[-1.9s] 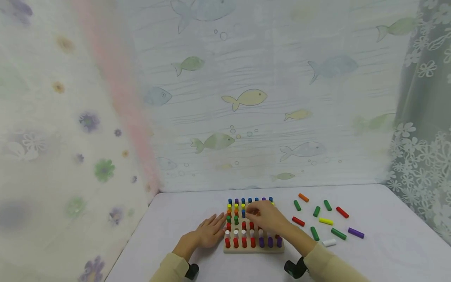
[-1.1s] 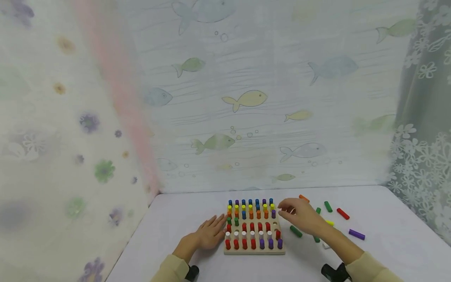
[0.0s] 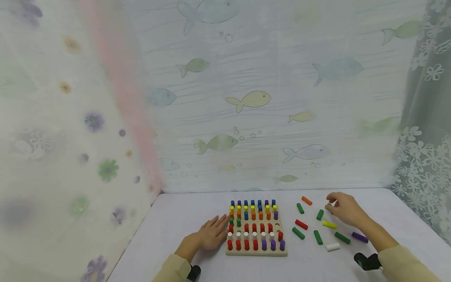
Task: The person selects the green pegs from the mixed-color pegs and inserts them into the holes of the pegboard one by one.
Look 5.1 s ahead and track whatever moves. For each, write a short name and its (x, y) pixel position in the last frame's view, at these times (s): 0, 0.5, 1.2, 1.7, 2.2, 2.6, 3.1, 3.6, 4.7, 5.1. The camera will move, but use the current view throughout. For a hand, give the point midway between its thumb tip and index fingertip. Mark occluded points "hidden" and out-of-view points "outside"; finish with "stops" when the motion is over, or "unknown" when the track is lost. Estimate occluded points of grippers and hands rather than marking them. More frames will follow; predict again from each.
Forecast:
green wooden peg: (330, 209) (330, 209) (331, 204) (328, 199) (317, 203) (308, 207) (294, 210) (283, 212) (264, 216) (259, 216)
right hand: (323, 203) (328, 202) (328, 205) (323, 201) (314, 202) (304, 206) (292, 208) (280, 210) (262, 214) (257, 215)

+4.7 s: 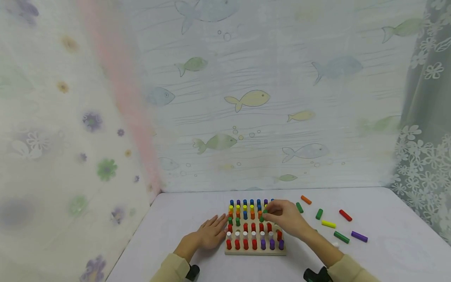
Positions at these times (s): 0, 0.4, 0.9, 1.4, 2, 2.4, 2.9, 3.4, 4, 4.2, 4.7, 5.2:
green wooden peg: (263, 215) (259, 216) (252, 217) (249, 218) (248, 218) (246, 219) stops
right hand: (261, 214) (256, 214) (250, 214) (247, 215) (245, 216) (243, 216) (243, 217) (242, 219) (242, 220) (242, 219) (252, 217) (264, 216)

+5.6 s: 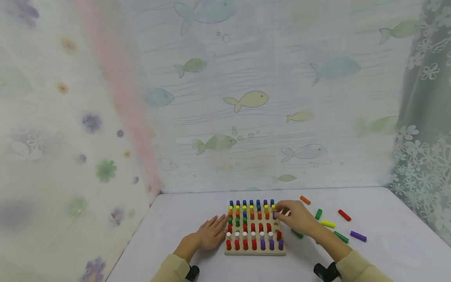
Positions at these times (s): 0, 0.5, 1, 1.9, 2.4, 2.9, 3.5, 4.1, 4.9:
right hand: (272, 213) (286, 208) (295, 204) (297, 205) (296, 205) (295, 207) (297, 205) (298, 205) (298, 209)

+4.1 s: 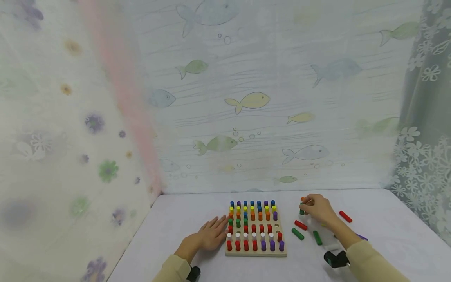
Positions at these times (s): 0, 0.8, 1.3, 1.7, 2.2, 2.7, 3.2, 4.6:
green wooden peg: (302, 209) (301, 213) (294, 214) (287, 214) (278, 216) (271, 217) (264, 219) (256, 220)
right hand: (299, 206) (298, 210) (292, 211) (285, 212) (276, 214) (269, 214) (262, 216) (254, 218)

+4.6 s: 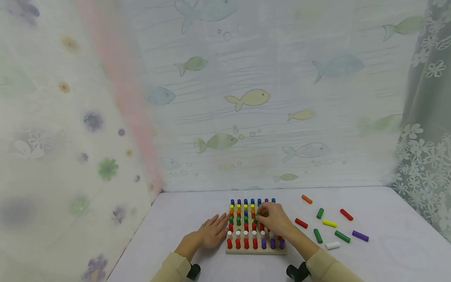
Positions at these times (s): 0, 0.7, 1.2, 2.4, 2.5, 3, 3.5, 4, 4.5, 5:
right hand: (254, 216) (252, 217) (252, 217) (256, 218) (259, 218) (274, 213) (291, 209) (308, 207) (318, 207) (319, 209)

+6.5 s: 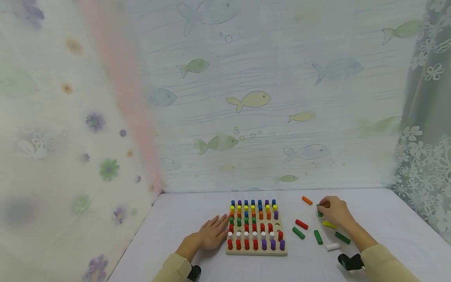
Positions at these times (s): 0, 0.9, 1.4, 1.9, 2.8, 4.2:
green wooden peg: (319, 211) (310, 210) (296, 210) (286, 213) (273, 218) (264, 219)
right hand: (317, 206) (307, 206) (294, 207) (284, 209) (271, 214) (261, 218)

